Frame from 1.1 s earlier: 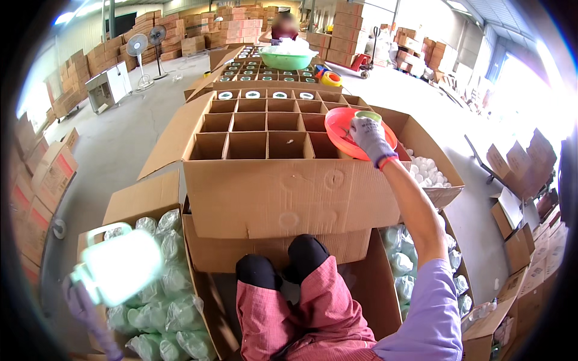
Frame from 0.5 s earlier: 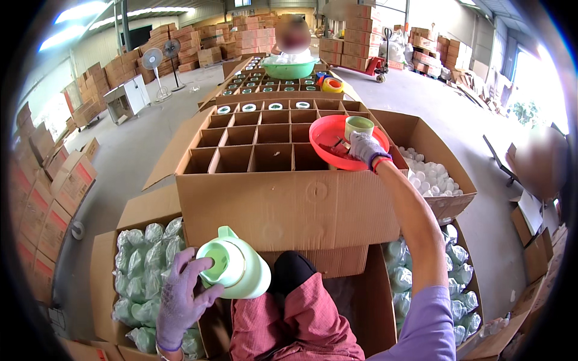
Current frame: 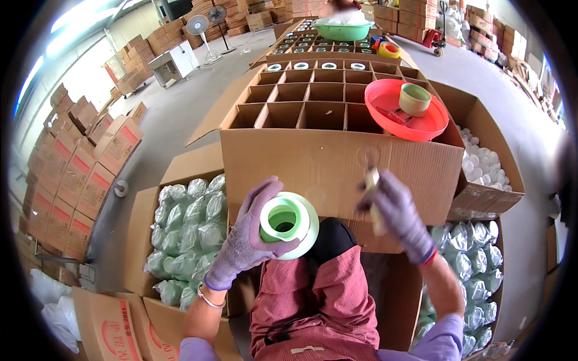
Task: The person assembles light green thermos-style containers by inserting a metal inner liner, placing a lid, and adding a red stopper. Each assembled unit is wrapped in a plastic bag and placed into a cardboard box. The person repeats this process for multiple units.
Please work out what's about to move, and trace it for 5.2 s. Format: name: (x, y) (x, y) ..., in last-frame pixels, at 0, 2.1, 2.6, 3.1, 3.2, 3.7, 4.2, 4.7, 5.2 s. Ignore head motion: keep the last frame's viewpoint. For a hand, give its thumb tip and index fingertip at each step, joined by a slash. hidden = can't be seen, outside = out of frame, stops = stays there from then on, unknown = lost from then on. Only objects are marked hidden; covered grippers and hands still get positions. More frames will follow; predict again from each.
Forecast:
light green thermos body with handle: (289, 226) (219, 185) (224, 192) (227, 197) (226, 199) (219, 201) (214, 204) (241, 227) (312, 253)
knife with pale handle: (375, 200) (287, 302) (279, 305) (264, 306) (264, 306) (263, 298) (270, 294) (390, 115) (401, 117)
left hand: (297, 244)/(275, 184) (245, 245)/(241, 246) (251, 256)/(234, 243) (265, 258)/(235, 237) (265, 261)/(236, 239) (252, 261)/(224, 234) (248, 244)/(218, 228) (197, 240)/(182, 203) (251, 259)/(261, 242)
right hand: (369, 193)/(368, 191) (270, 289)/(269, 278) (258, 278)/(250, 296) (249, 281)/(222, 292) (248, 280)/(222, 290) (249, 274)/(235, 290) (243, 281)/(252, 276) (382, 125)/(387, 113) (315, 244)/(315, 223)

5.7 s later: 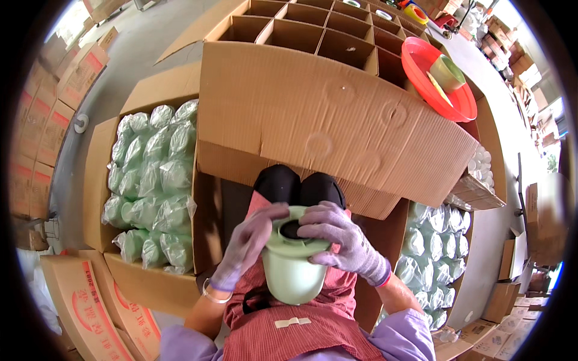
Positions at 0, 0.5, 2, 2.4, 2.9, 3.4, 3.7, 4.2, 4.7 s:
light green thermos body with handle: (294, 268) (303, 224) (303, 224) (303, 224) (303, 224) (248, 261) (234, 251) (263, 225) (298, 259)
green thermos base cap with black center: (294, 231) (277, 160) (358, 31) (358, 31) (358, 31) (358, 31) (358, 31) (358, 31) (360, 41)
shiny silver inner liner: (383, 14) (383, 14) outside (310, 68) (281, 192) (283, 266) (251, 246) (275, 247) (299, 246)
left hand: (251, 220)/(267, 207) (238, 170)/(279, 159) (315, 70)/(310, 56) (238, 76)/(283, 71) (260, 174)/(269, 146) (230, 276)/(225, 257) (236, 267)/(234, 246) (243, 226)/(245, 200) (313, 231)/(305, 219)
right hand: (325, 243)/(325, 218) (295, 207)/(296, 167) outside (359, 78)/(360, 30) (344, 239)/(342, 202) (325, 296)/(290, 235) (263, 289)/(256, 221) (312, 273)/(313, 249) (354, 34)/(341, 18)

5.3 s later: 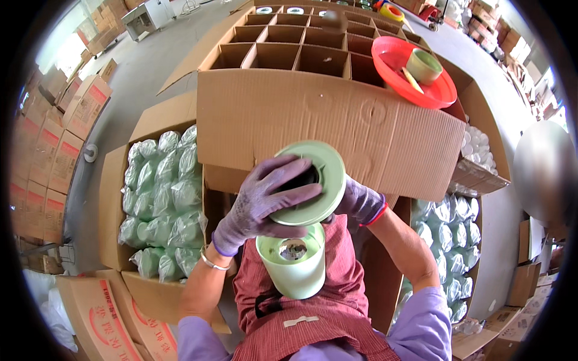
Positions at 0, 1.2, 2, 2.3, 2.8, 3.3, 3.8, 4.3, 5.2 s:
light green thermos body with handle: (293, 266) (321, 280) (324, 262) (327, 254) (329, 229) (325, 208) (302, 203) (278, 214) (245, 212)
green thermos base cap with black center: (304, 182) (355, 271) (366, 257) (371, 251) (367, 223) (365, 204) (333, 196) (306, 205) (279, 201)
red-handled pronged wrench: hidden hidden hidden hidden (395, 70) (395, 70) (395, 70) (392, 58) (316, 206)
left hand: (304, 229)/(312, 187) (296, 253)/(298, 243) (302, 256)/(304, 242) (301, 234)/(305, 230) (303, 213)/(307, 205) (304, 216)/(308, 205) (250, 183)/(255, 181) (236, 193)/(243, 189) (241, 179)/(250, 189)
right hand: (301, 183)/(293, 174) (352, 271)/(338, 248) (356, 247)/(345, 223) (372, 257)/(348, 227) (364, 204)/(361, 176) (368, 173)/(346, 170) (368, 118)/(364, 106) (398, 72)/(402, 74) (308, 204)/(292, 205)

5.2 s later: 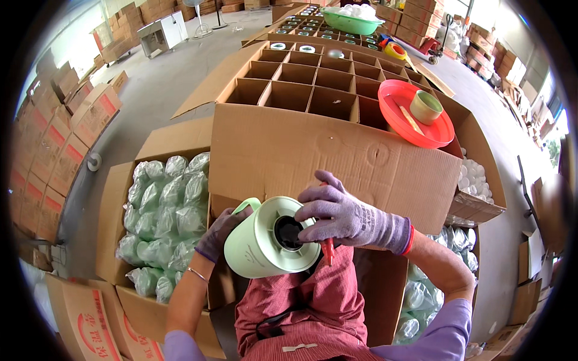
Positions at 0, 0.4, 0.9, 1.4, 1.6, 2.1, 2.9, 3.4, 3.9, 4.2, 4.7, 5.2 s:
light green thermos body with handle: (257, 241) (262, 245) (275, 228) (267, 240) (274, 244) (293, 281) (255, 243) (264, 233) (281, 217) (273, 214) (267, 194) (255, 184)
green thermos base cap with black center: (287, 234) (298, 238) (313, 222) (300, 240) (307, 232) (303, 252) hidden hidden hidden hidden hidden hidden
red-handled pronged wrench: (327, 239) (323, 241) (343, 218) (313, 240) (319, 219) (409, 97) (412, 118) stops
white stopper: hidden hidden hidden hidden hidden hidden hidden (457, 176) (356, 230) (341, 223) (324, 195) (296, 177)
light green cup lid: (425, 106) (425, 106) (425, 106) (425, 106) (425, 106) (425, 106) (425, 106) (425, 106) (425, 106) (425, 106) (426, 104) (366, 115)
left hand: (254, 210)/(260, 220) (254, 213)/(259, 221) (242, 222)/(244, 214) (238, 217)/(244, 216) (234, 237)/(238, 230) (263, 292)/(276, 263) (233, 266)/(243, 258) (245, 258)/(256, 247) (256, 252)/(268, 238) (256, 255)/(271, 241) (254, 234)/(262, 215) (244, 217)/(259, 208)
right hand: (318, 237)/(304, 237) (321, 239)/(313, 233) (331, 210)/(331, 221) (313, 244)/(310, 232) (306, 230)/(312, 221) (401, 106)/(409, 105) (452, 188)/(456, 183) (451, 182)/(466, 174) (348, 230)/(362, 208) (331, 227)/(339, 200) (405, 118)/(419, 103) (375, 139)/(380, 119)

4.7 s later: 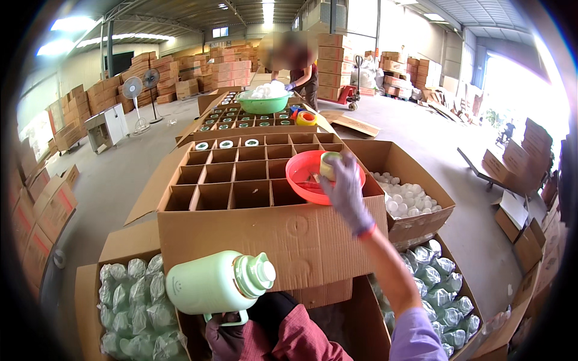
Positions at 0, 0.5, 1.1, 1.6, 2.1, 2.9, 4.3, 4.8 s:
light green thermos body with handle: (217, 282) (204, 276) (262, 314) outside (266, 354) stops
white stopper: (265, 272) (236, 263) hidden hidden hidden hidden hidden hidden
light green cup lid: (331, 165) (278, 198) (293, 286) (285, 334) (256, 328) stops
clear plastic bag: hidden hidden hidden hidden (108, 342) (109, 343) (206, 283) (241, 321)
left hand: (216, 317)/(218, 300) (202, 304)/(213, 295) (241, 325)/(239, 306) outside/(258, 360) (174, 351)/(169, 343) (118, 346)/(118, 345) (218, 317)/(214, 311) (249, 359)/(239, 344)
right hand: (313, 185)/(322, 168) (289, 215)/(287, 197) (274, 268)/(269, 278) (253, 329)/(252, 325) (257, 305)/(249, 300) (261, 273)/(260, 276) (264, 280)/(266, 274) (303, 341)/(296, 335)

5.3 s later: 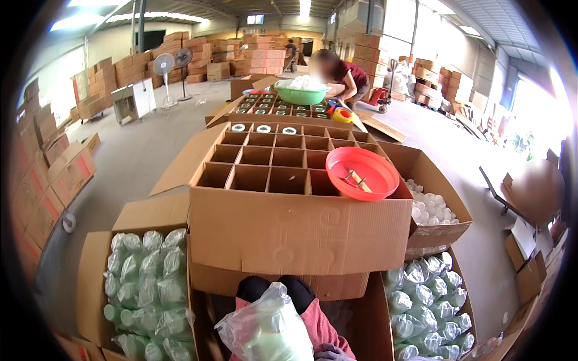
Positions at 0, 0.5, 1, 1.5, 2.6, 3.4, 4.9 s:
light green thermos body with handle: (278, 341) (278, 341) (278, 341) (271, 347) (112, 334) (120, 350) hidden
light green cup lid: (273, 318) (273, 318) (273, 318) (258, 315) (101, 327) (116, 350) hidden
clear plastic bag: (266, 327) (270, 317) (270, 317) (269, 339) (110, 332) (120, 349) hidden
light green thermos body with handle: (141, 346) (141, 346) (141, 346) (141, 346) (141, 346) (146, 351) (278, 345)
light green cup lid: (132, 346) (132, 346) (132, 346) (132, 346) (132, 346) (133, 353) (286, 261)
left hand: (255, 349)/(247, 332) (245, 349)/(238, 332) (247, 352)/(243, 337) outside/(248, 346) (124, 350)/(121, 350) (135, 345)/(135, 348) (243, 316)/(273, 308)
right hand: outside outside/(309, 360) outside/(313, 359) outside (266, 286)/(255, 276) (260, 273)/(256, 272) (297, 275)/(297, 237)

